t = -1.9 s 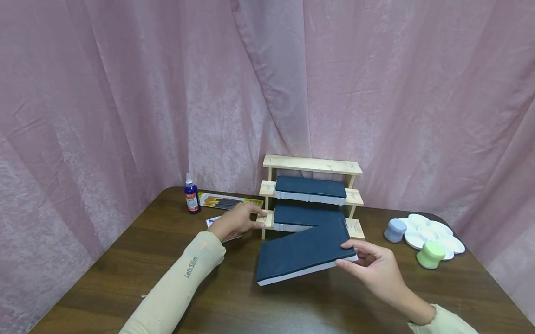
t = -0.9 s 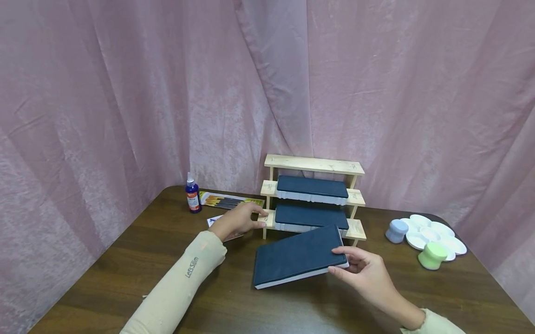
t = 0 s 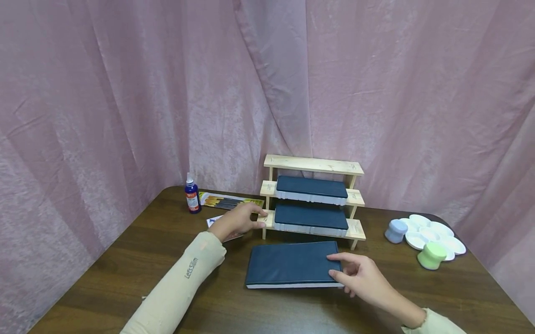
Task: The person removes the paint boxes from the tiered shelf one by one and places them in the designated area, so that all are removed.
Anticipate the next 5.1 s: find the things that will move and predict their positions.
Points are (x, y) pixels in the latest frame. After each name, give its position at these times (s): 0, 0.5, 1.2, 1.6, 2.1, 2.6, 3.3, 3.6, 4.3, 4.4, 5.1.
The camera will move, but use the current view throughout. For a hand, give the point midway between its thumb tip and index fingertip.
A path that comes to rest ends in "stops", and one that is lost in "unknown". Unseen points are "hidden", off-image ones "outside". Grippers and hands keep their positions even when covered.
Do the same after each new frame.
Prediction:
right hand: (324, 264) (318, 272) (316, 275) (315, 275) (314, 274) (314, 276) (326, 251) (333, 236) (336, 209) (336, 206) (327, 191)

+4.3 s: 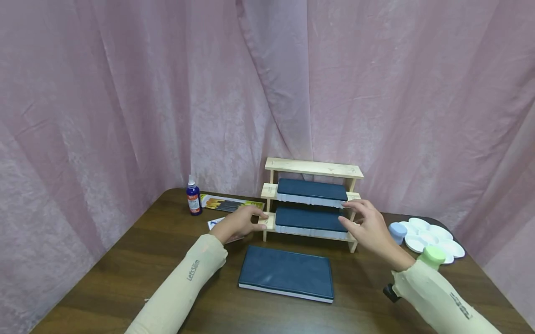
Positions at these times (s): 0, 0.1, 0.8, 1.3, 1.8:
right hand: (336, 211) (336, 208) (328, 193) stops

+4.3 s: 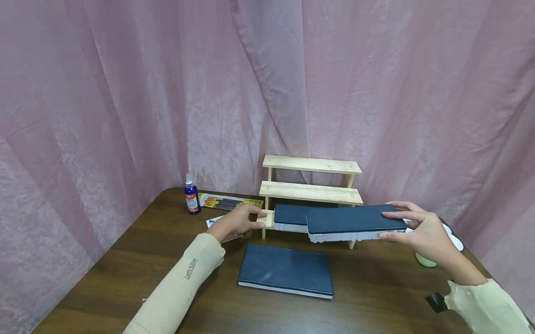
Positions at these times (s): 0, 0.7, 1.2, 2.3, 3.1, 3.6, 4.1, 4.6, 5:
dark teal paint box with white base: (356, 223) (372, 237) (381, 249) (379, 266) (376, 275) (370, 276) stops
right hand: (377, 224) (395, 239) (404, 249) (398, 266) (395, 280) (367, 240) (330, 217) (329, 215) (326, 220)

